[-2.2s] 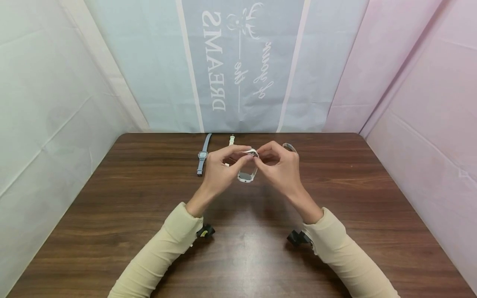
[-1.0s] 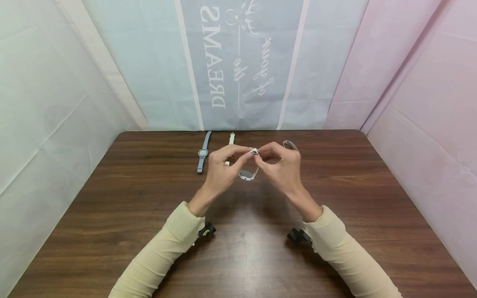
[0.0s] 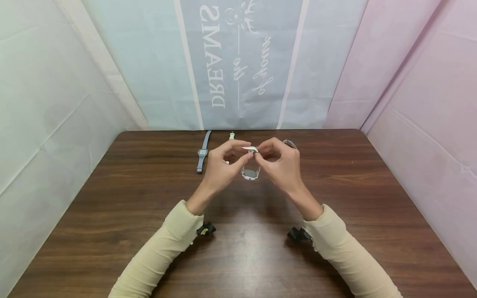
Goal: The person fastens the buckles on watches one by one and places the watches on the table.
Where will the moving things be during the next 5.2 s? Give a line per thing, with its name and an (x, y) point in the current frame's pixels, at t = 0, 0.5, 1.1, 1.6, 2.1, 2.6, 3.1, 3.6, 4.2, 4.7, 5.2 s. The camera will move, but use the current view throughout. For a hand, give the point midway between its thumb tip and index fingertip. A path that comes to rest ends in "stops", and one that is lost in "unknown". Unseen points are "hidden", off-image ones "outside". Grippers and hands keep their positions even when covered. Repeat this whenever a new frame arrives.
left hand: (255, 150) (252, 147) (253, 151) (255, 152) (256, 153) (259, 155) (259, 157) (260, 156) (262, 159) (261, 160) (258, 159)
right hand: (260, 150) (259, 147) (259, 149) (262, 153) (264, 153) (265, 156) (265, 157) (266, 158) (269, 161) (269, 162) (265, 159)

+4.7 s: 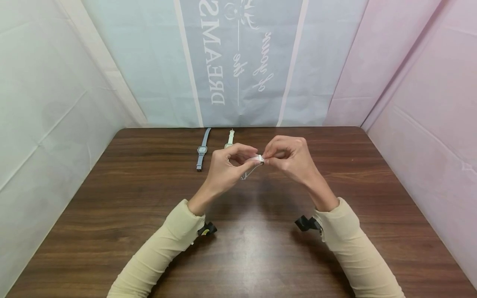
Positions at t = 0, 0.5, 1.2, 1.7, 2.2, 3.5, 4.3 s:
white square-faced watch: (250, 169) (250, 168) (249, 166) (248, 162) (247, 162) (247, 164) (252, 158)
left hand: (261, 157) (258, 156) (259, 155) (254, 148) (254, 147) (250, 146) (249, 146)
right hand: (269, 160) (265, 156) (264, 154) (262, 151) (262, 151) (258, 152) (261, 148)

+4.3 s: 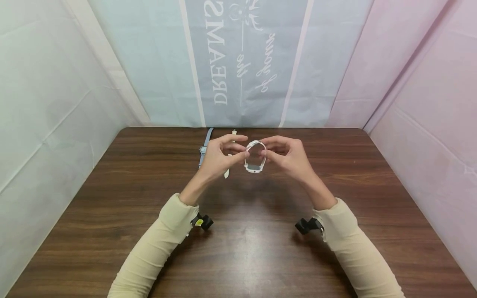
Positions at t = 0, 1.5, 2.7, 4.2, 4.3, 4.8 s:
white square-faced watch: (255, 158) (259, 149) (265, 146) stops
left hand: (252, 146) (255, 153) (264, 145) (263, 144) (259, 142) (237, 136)
right hand: (264, 149) (269, 150) (274, 146) (280, 137) (282, 135) (273, 148)

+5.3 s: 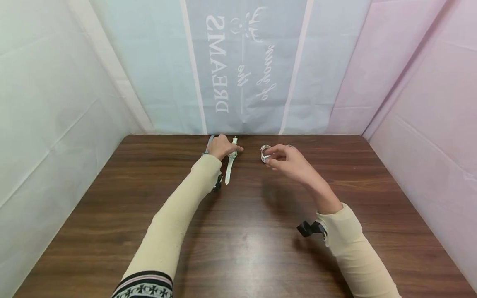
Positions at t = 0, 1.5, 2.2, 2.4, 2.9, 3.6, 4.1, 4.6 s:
pale green round-faced watch: (233, 154) (234, 150) (237, 150) (237, 150) (234, 154) (236, 163) (244, 166) (249, 174)
left hand: (238, 150) (238, 140) (244, 137) (244, 136) (243, 141) (245, 149) stops
right hand: (269, 158) (259, 167) (254, 170) (255, 163) (266, 145) (274, 141) (274, 142) (267, 147)

